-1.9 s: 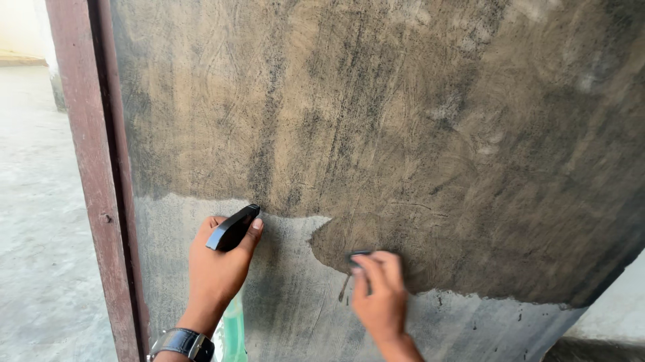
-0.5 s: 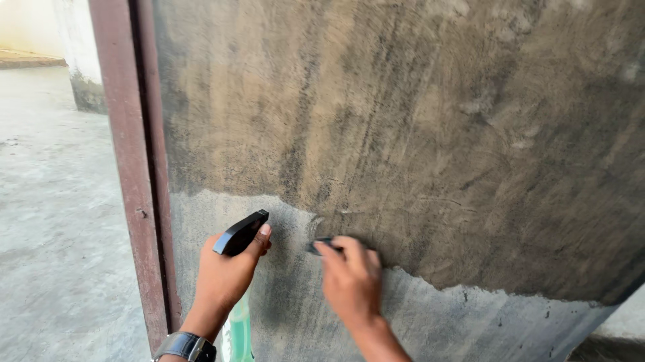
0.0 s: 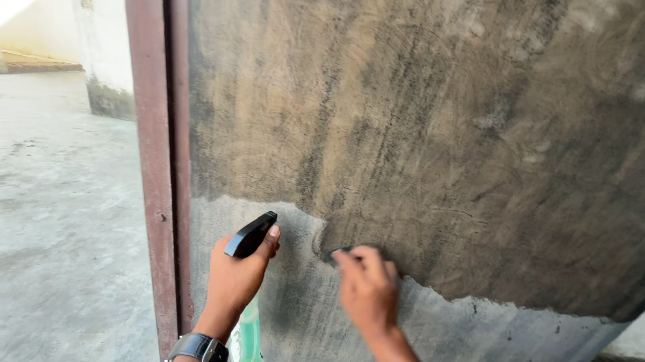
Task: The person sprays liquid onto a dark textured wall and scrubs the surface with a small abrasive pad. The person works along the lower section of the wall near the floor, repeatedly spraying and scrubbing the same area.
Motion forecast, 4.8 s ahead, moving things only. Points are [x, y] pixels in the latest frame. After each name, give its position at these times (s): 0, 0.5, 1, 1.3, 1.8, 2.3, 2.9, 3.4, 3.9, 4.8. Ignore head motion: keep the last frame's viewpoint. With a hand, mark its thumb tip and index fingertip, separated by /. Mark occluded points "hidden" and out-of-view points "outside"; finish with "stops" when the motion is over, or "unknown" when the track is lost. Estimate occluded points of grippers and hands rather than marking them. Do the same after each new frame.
green spray bottle with black trigger head: [247, 294] [189, 303] [155, 293] [145, 290] [135, 287] [130, 292] [132, 293] [135, 288] [139, 290] [161, 285]
small dark abrasive pad: [339, 255] [345, 207] [317, 210] [279, 237] [256, 240] [250, 229] [211, 199] [194, 195] [203, 197] [294, 206]
left hand: [277, 230]/[275, 247] [238, 243]/[227, 260] [187, 231]/[184, 228] [179, 234]/[180, 232] [156, 230]/[159, 237] [157, 232]/[159, 235] [157, 233]/[160, 240] [153, 228]/[158, 234] [156, 231]/[157, 231] [185, 233]/[179, 232]
right hand: [340, 258]/[337, 250] [341, 219]/[346, 206] [312, 223]/[314, 210] [276, 244]/[274, 231] [257, 243]/[251, 237] [243, 235]/[238, 226] [210, 206]/[206, 202] [198, 206]/[189, 198] [198, 205]/[193, 200] [293, 214]/[290, 210]

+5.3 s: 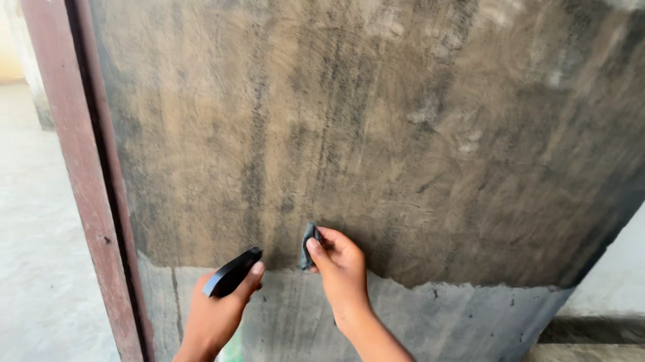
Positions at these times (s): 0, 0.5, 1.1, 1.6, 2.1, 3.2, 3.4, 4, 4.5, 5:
green spray bottle with black trigger head: [231, 317] [349, 323] [372, 326] [358, 330] [338, 350] [351, 339] [362, 323] [367, 287] stops
small dark abrasive pad: [309, 245] [366, 285] [357, 271] [291, 285] [146, 334] [159, 297] [168, 296] [180, 294] [196, 275] [196, 267]
left hand: [261, 267]/[258, 271] [372, 268]/[371, 279] [387, 272]/[364, 283] [318, 288]/[292, 275] [156, 333]/[137, 340] [170, 288]/[138, 299] [176, 291]/[152, 293] [181, 292]/[170, 279] [192, 280]/[182, 265] [193, 275]/[185, 268]
right hand: [310, 243]/[311, 233] [372, 276]/[365, 266] [364, 333]/[372, 284] [345, 320]/[348, 284] [312, 331]/[310, 332] [325, 326]/[330, 325] [345, 299]/[345, 302] [365, 248]/[360, 252] stops

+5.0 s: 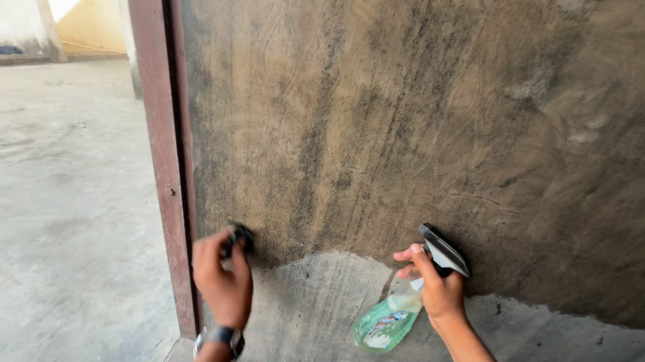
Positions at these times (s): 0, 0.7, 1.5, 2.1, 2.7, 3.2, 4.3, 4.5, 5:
green spray bottle with black trigger head: [408, 295] [410, 294] [412, 321] [449, 346] [447, 328] [449, 331] [453, 333] [461, 340] outside
small dark abrasive pad: [238, 238] [265, 263] [271, 264] [349, 276] [336, 249] [349, 263] [388, 281] [374, 257] [378, 276]
left hand: [235, 245]/[228, 237] [268, 260]/[261, 253] [276, 263]/[265, 259] [345, 286]/[343, 271] [339, 263]/[331, 254] [354, 271]/[346, 260] [377, 290]/[386, 272] [373, 271]/[370, 256] [375, 290]/[374, 277]
right hand: [415, 249]/[408, 254] [414, 247]/[408, 251] [405, 280]/[402, 289] [433, 311]/[431, 317] [445, 286]/[441, 290] [451, 284]/[441, 289] [452, 283]/[439, 289] [462, 292]/[450, 297] [477, 346]/[478, 357]

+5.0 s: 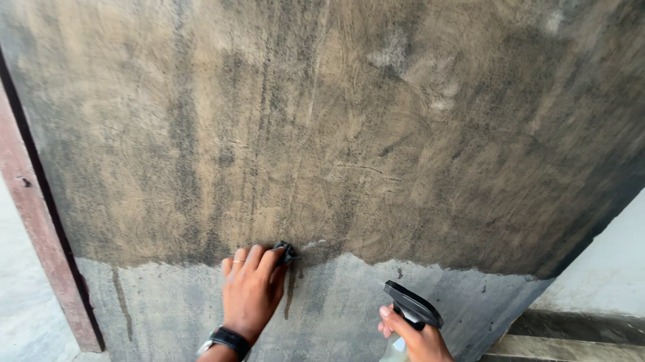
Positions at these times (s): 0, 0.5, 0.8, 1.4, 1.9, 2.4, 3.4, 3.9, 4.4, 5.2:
green spray bottle with black trigger head: [405, 334] [411, 324] [406, 327] [401, 325] [444, 351] [433, 341] [393, 341] [364, 345] [355, 345] [330, 339]
small dark abrasive pad: [284, 252] [310, 250] [335, 257] [331, 265] [345, 275] [352, 263] [373, 303] [362, 299] [375, 308] [372, 332]
left hand: [282, 267]/[279, 254] [305, 271]/[305, 256] [318, 270]/[325, 252] [324, 278]/[326, 264] [333, 290]/[342, 276] [339, 279]/[346, 264] [376, 297]/[379, 297] [359, 346]/[354, 323] [352, 355]/[353, 317] [372, 322]/[364, 320]
right hand: [385, 309]/[388, 319] [408, 289]/[403, 291] [396, 292]/[396, 294] [396, 290]/[395, 292] [427, 321]/[426, 324] [430, 307]/[428, 306] [388, 316]/[385, 308] [362, 306]/[364, 308] [359, 325]/[355, 308] [376, 321]/[368, 320]

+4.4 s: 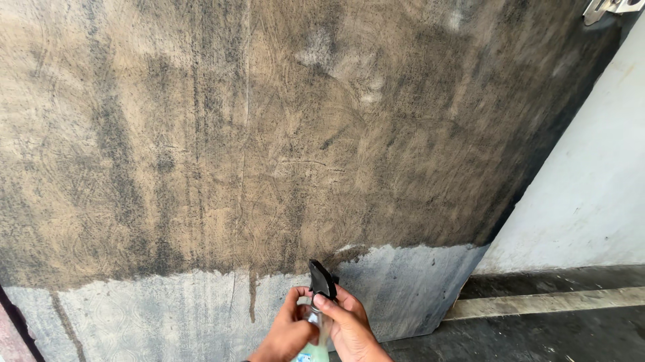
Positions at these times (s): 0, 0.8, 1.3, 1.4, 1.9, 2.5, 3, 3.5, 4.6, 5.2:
green spray bottle with black trigger head: [317, 320] [291, 317] [312, 319] [313, 312] [321, 304] [270, 258] [269, 258] [271, 252] [279, 255] [276, 247]
small dark abrasive pad: [332, 282] [333, 306] [350, 320] [355, 314] [358, 301] [329, 272] [328, 256] [347, 238] [383, 248] [373, 248]
left hand: [317, 330]/[314, 296] [328, 294]/[321, 294] [343, 311]/[342, 294] [347, 303]/[337, 301] [360, 299]/[345, 300] [300, 209]/[294, 207] [297, 211]/[293, 207] [297, 209]/[293, 210] [302, 210]/[294, 206] [300, 207]/[292, 204]
right hand: [318, 300]/[314, 286] [337, 296]/[330, 297] [349, 316]/[350, 305] [350, 315]/[360, 301] [351, 302]/[366, 297] [322, 269]/[334, 264] [327, 250]/[335, 248] [338, 240]/[347, 238] [380, 244]/[385, 246] [369, 246]/[376, 246]

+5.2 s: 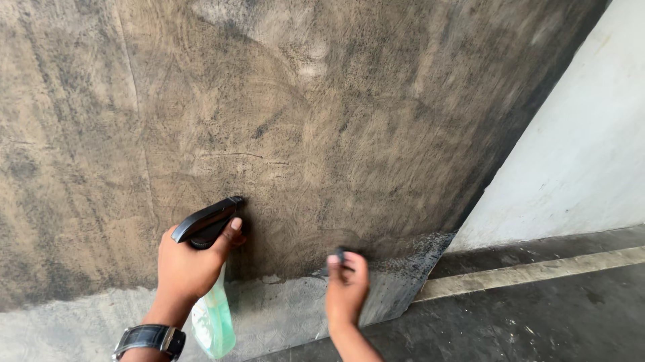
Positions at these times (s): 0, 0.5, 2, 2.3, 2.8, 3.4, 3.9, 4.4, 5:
green spray bottle with black trigger head: [211, 278] [214, 280] [214, 274] [211, 274] [205, 266] [197, 267] [184, 260] [184, 253] [187, 254]
small dark abrasive pad: [339, 256] [352, 244] [390, 255] [410, 253] [408, 250] [434, 250] [426, 252] [453, 241] [422, 265]
left hand: [239, 224]/[233, 218] [238, 227]/[231, 221] [238, 231]/[233, 232] [236, 233]/[228, 228] [231, 234]/[224, 228] [227, 235]/[217, 230] [217, 245]/[208, 243] [217, 238]/[202, 235] [221, 242]/[209, 239]
right hand: [334, 254]/[342, 252] [351, 245]/[358, 242] [388, 251]/[392, 251] [406, 248]/[410, 248] [409, 246]/[415, 246] [427, 246]/[434, 243] [429, 253]/[435, 249] [442, 250]/[448, 246] [423, 260]/[430, 257]

